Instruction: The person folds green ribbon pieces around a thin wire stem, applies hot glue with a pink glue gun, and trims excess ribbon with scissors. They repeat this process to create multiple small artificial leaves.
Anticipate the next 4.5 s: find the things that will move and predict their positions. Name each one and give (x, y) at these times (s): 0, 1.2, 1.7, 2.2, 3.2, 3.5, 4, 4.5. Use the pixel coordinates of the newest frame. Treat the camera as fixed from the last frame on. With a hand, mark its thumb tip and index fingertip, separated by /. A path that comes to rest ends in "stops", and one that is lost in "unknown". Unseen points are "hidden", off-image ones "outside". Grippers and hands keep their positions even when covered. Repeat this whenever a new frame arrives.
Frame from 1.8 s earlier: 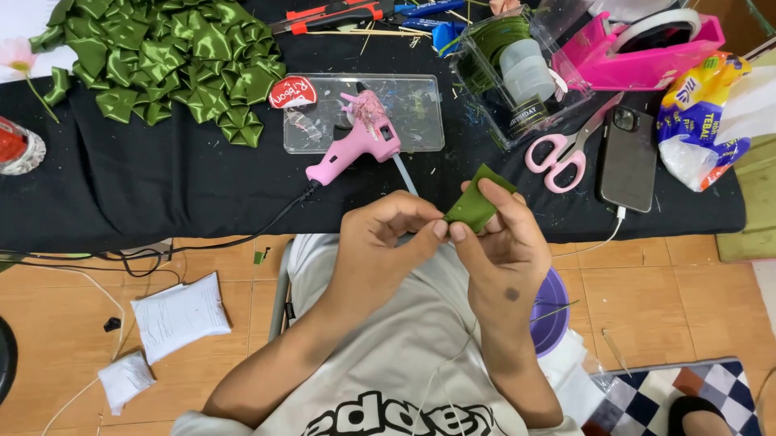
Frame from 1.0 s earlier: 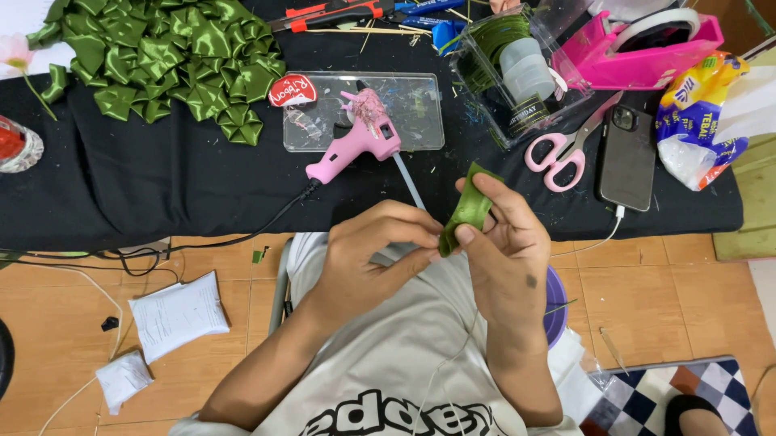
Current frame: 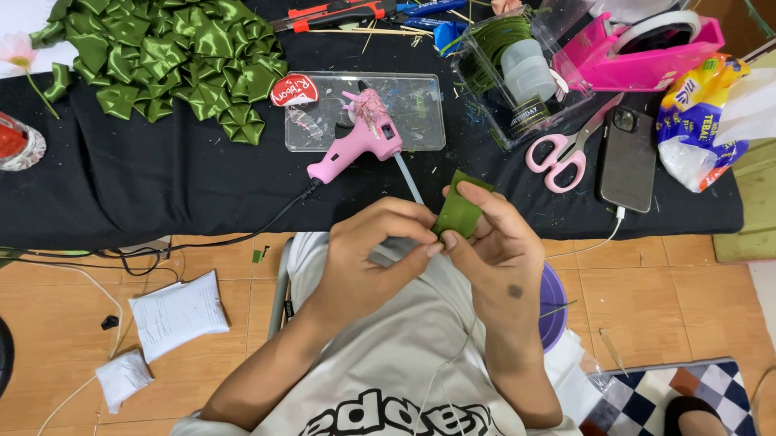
green satin ribbon piece: (460, 208) (457, 205) (459, 205) (477, 196) (419, 225) (435, 214) (422, 221) (429, 225)
left hand: (440, 239)/(437, 238) (435, 234)/(409, 182) (428, 223)/(402, 175) (367, 201)/(379, 251) (407, 211)/(417, 196) (436, 241)/(428, 179) (423, 234)/(416, 180) (428, 245)/(429, 192)
right hand: (442, 235)/(463, 186) (437, 236)/(459, 184) (439, 233)/(465, 179) (458, 224)/(496, 170) (432, 241)/(447, 235) (453, 231)/(476, 239) (459, 236)/(460, 236) (441, 248)/(452, 242)

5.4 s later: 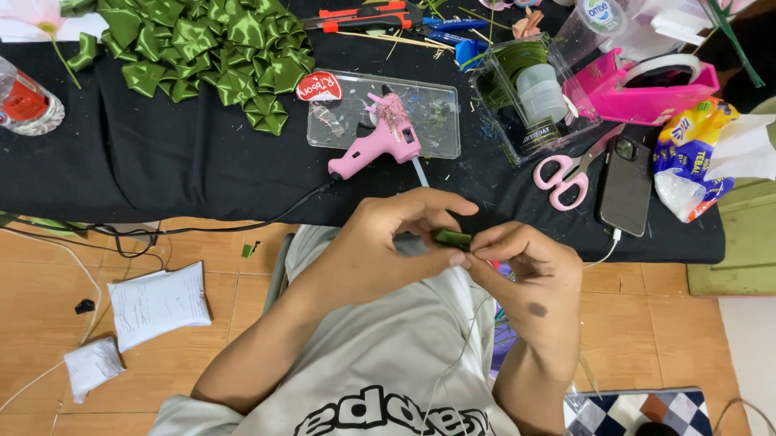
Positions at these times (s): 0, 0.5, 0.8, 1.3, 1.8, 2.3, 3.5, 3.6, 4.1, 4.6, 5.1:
green satin ribbon piece: (452, 239) (452, 223) (471, 216) hidden hidden hidden hidden hidden hidden hidden hidden
green satin ribbon piece: hidden hidden hidden hidden (546, 53) (550, 168) (527, 192) (527, 189) (521, 193) (536, 189) (505, 196)
pink hot glue gun: (387, 136) (387, 136) (387, 136) (387, 136) (394, 128) (375, 127) (429, 211) (427, 218) (437, 224) (443, 194) (413, 131)
left hand: (460, 257)/(473, 211) (457, 234)/(446, 206) (451, 228)/(453, 203) (260, 51)/(275, 37) (386, 151)/(389, 119) (375, 159)/(372, 134) (421, 233)/(413, 195) (415, 245)/(406, 214) (421, 250)/(420, 212) (411, 206)/(433, 179) (444, 202)/(455, 178)
right hand: (459, 260)/(484, 266) (463, 254)/(490, 258) (475, 235)/(503, 246) (546, 82)/(547, 60) (574, 29)/(577, 48) (557, 183)/(555, 154) (514, 223)/(532, 176) (508, 219)/(531, 173) (502, 221)/(525, 173) (523, 222)/(548, 173) (488, 222)/(527, 179)

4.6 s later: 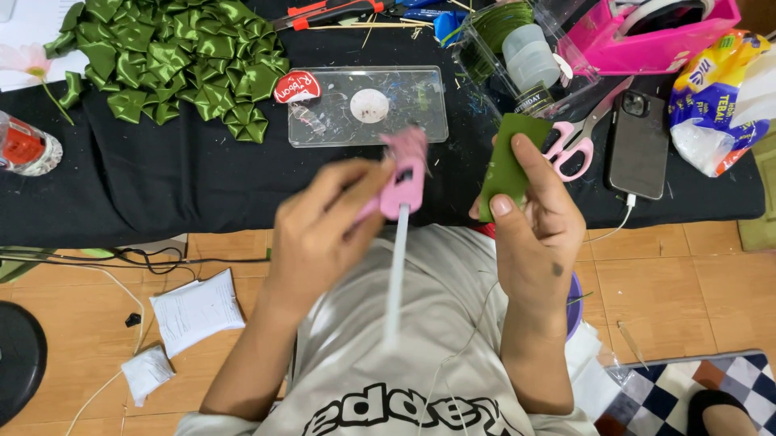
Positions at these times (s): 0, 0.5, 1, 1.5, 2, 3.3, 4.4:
green satin ribbon piece: (509, 162) (480, 174) (478, 181) (482, 178) (473, 178) (460, 179) (460, 175)
pink hot glue gun: (400, 182) (364, 119) stops
left hand: (378, 197)/(389, 167) (409, 189)/(414, 163) (443, 218)/(439, 217) (450, 229)/(448, 214) (443, 222)/(446, 218) (443, 219)/(443, 209) (448, 224)/(405, 155)
right hand: (498, 199)/(521, 144) (465, 203)/(502, 153) (460, 216)/(490, 167) (462, 213)/(492, 167) (454, 210)/(477, 163) (453, 214)/(465, 168) (450, 214)/(469, 167)

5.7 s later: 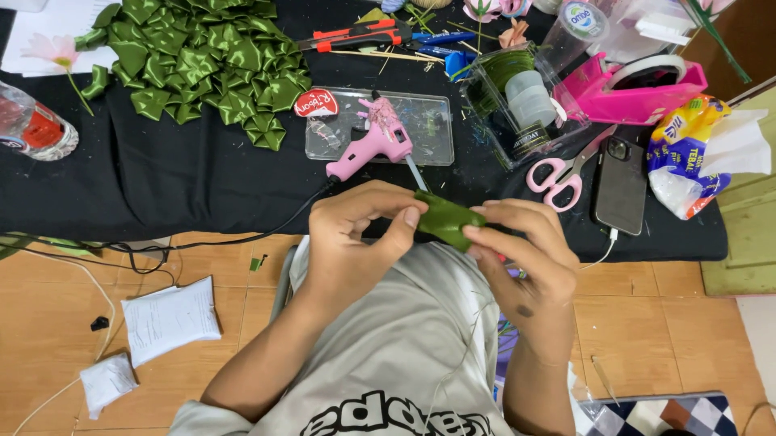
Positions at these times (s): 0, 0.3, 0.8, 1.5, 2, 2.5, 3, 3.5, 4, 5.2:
green satin ribbon piece: (447, 220) (447, 233) (452, 229) (453, 250) (456, 256) (455, 251) (454, 248) (450, 248) (451, 252) (465, 239)
left hand: (418, 207)/(424, 202) (433, 219)/(439, 230) (457, 240)/(455, 225) (450, 251)/(454, 238) (454, 256)/(457, 243) (453, 256)/(462, 249) (456, 254)/(459, 246) (453, 252)/(457, 245) (454, 255)/(459, 251) (462, 244)/(452, 215)
right hand: (467, 238)/(467, 228) (462, 239)/(467, 239) (471, 241)/(493, 246) (464, 269)/(470, 266) (470, 279)/(480, 271) (465, 272)/(486, 271) (463, 287)/(483, 271) (472, 276)/(487, 262) (464, 275)/(468, 278) (488, 259)/(515, 201)

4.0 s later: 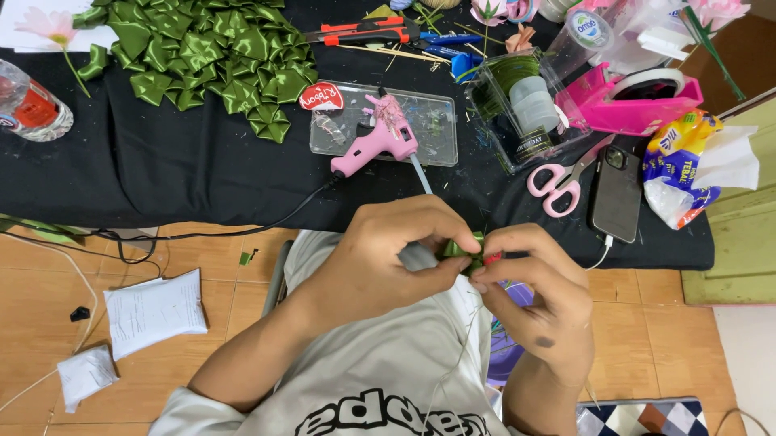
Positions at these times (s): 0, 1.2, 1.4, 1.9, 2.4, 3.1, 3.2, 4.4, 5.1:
green satin ribbon piece: (464, 251) (477, 238) (476, 234) (476, 244) (435, 219) (415, 199) (416, 199) (430, 231) (430, 235)
pink-handled scissors: (571, 176) (571, 176) (571, 176) (571, 176) (573, 176) (598, 190) (604, 199) (502, 293) (508, 301)
left hand: (468, 253)/(476, 250) (474, 243)/(466, 213) (473, 243)/(464, 207) (475, 248)/(476, 238) (432, 212)/(426, 217) (412, 196)/(386, 176) (413, 197)/(386, 173) (437, 239)/(424, 204) (439, 243)/(424, 202)
right hand: (474, 274)/(478, 277) (498, 260)/(527, 203) (489, 251)/(486, 236) (477, 244)/(479, 243) (575, 180)/(577, 175) (601, 187)/(625, 178) (607, 206)/(620, 190) (517, 327)/(511, 285) (521, 329)/(512, 289)

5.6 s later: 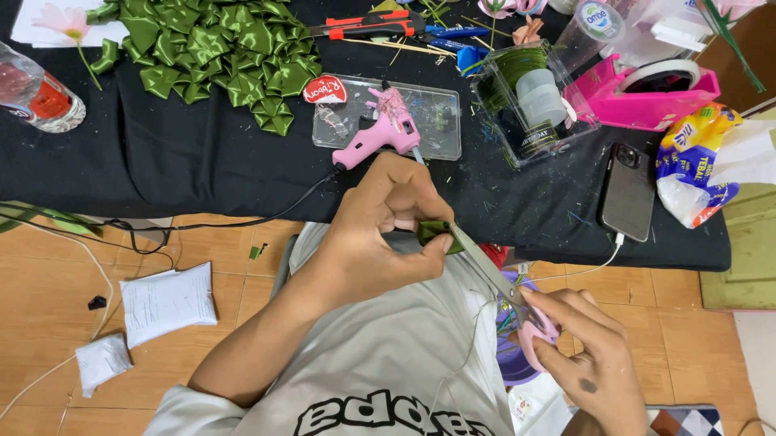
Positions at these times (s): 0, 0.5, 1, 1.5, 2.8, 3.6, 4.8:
green satin ribbon piece: (436, 235) (440, 234) (443, 242) (438, 213) (458, 235) (497, 237) hidden
pink-handled scissors: (517, 303) (506, 298) (506, 298) (569, 252) (575, 186) (570, 188) hidden
left hand: (444, 243)/(428, 199) (448, 243)/(430, 198) (448, 246)/(433, 196) (438, 213)/(415, 175) (451, 221)/(461, 214) (414, 205)/(433, 221) (248, 103)/(263, 92)
right hand: (534, 332)/(525, 290) (511, 329)/(501, 287) (520, 324)/(507, 285) (558, 285)/(579, 251) (563, 194)/(581, 198) (498, 257)/(496, 262) (533, 145)/(524, 150)

